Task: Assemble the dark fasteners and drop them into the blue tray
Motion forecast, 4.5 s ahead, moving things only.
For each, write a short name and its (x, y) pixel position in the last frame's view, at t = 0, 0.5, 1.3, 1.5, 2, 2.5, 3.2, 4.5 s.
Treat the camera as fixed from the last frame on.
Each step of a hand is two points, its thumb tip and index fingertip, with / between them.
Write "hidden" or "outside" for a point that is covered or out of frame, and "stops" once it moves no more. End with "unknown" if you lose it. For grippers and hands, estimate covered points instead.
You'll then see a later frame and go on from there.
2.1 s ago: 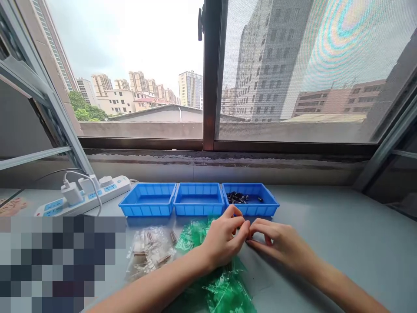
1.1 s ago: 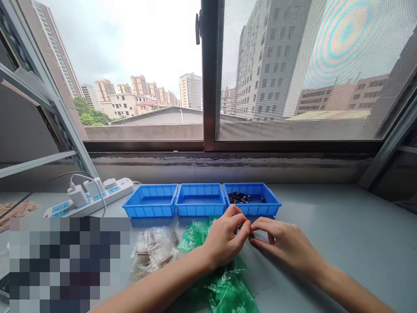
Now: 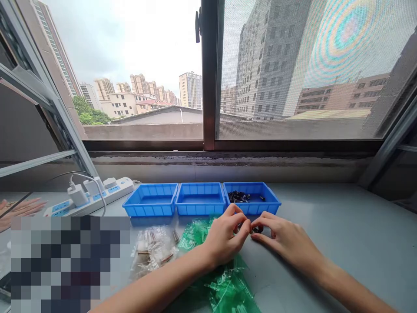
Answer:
small dark fastener: (252, 231) (251, 226) (250, 217) (251, 217) (252, 216) (251, 216) (258, 188) hidden
left hand: (247, 222)/(250, 236) (249, 223)/(249, 232) (249, 217)/(250, 220) (248, 219)/(253, 219) (250, 221)/(249, 220) (248, 218)/(247, 217) (246, 220)/(246, 211) (252, 228)/(253, 221)
right hand: (252, 232)/(250, 234) (252, 226)/(247, 224) (251, 216)/(245, 216) (250, 217)/(243, 216) (249, 219)/(245, 214) (248, 219)/(245, 213) (266, 200)/(258, 191) (252, 220)/(246, 221)

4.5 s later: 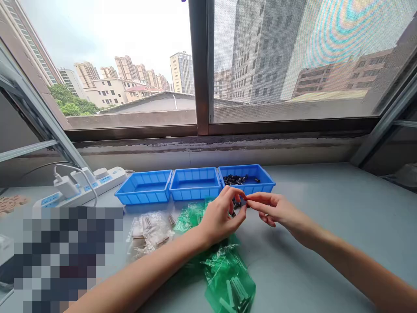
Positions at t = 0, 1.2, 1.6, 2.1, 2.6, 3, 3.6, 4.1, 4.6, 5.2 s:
small dark fastener: (244, 202) (245, 201) (246, 200) (246, 199) (252, 190) (250, 191) (249, 192) (249, 193) hidden hidden
left hand: (245, 208)/(246, 202) (248, 205)/(243, 206) (242, 200)/(244, 199) (244, 203)/(244, 200) (247, 211)/(251, 213) (252, 221)/(246, 220) (250, 217)/(249, 218) (253, 220)/(247, 219) (243, 204)/(247, 218) (248, 216)/(249, 215)
right hand: (245, 201)/(239, 202) (245, 199)/(244, 203) (243, 201)/(246, 201) (246, 198)/(245, 199) (252, 188)/(249, 191) (249, 191)/(246, 193) (247, 193)/(245, 193) (247, 194)/(245, 194) (249, 192)/(245, 185) (243, 213)/(234, 212)

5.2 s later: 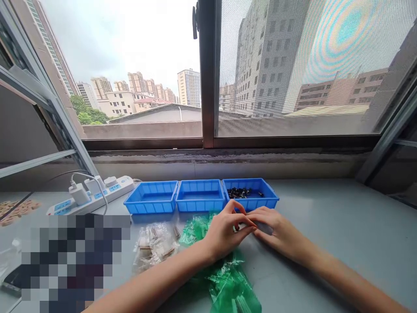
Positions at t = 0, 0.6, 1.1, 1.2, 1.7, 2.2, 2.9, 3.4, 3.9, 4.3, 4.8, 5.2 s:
left hand: (254, 230)/(255, 229) (259, 235)/(252, 234) (258, 224)/(251, 234) (258, 225)/(251, 232) (250, 220)/(250, 236) (252, 215)/(242, 228) (246, 213)/(246, 214) (251, 217)/(247, 212) (258, 231)/(257, 233) (263, 236)/(251, 238) (247, 210)/(253, 235) (245, 210)/(253, 235)
right hand: (248, 228)/(240, 226) (250, 226)/(251, 228) (252, 225)/(246, 224) (251, 226)/(243, 223) (252, 225)/(241, 220) (253, 208)/(248, 201) (248, 218)/(242, 208) (253, 209)/(247, 205) (256, 203)/(251, 201) (254, 205)/(253, 205) (251, 210)/(256, 211) (248, 211)/(252, 214)

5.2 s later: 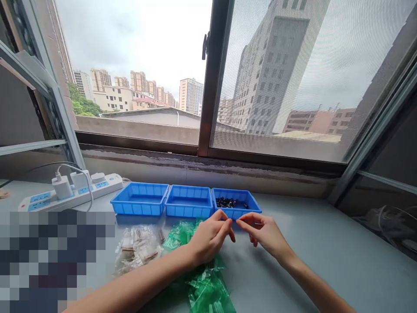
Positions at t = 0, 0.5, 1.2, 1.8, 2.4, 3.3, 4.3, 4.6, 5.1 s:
small dark fastener: hidden hidden hidden hidden (238, 222) (234, 220) (241, 216) (248, 208) hidden
left hand: (231, 219)/(236, 244) (232, 218)/(235, 245) (227, 215)/(228, 231) (235, 226)/(231, 237) (232, 227)/(234, 227) (234, 221)/(236, 220) (232, 223)/(232, 220) stops
right hand: (234, 221)/(237, 224) (242, 214)/(238, 199) (230, 245)/(220, 236) (233, 236)/(227, 233) (241, 223)/(235, 219) (238, 220)/(235, 210) (240, 215)/(237, 217) (246, 208)/(244, 210) (252, 206)/(249, 192)

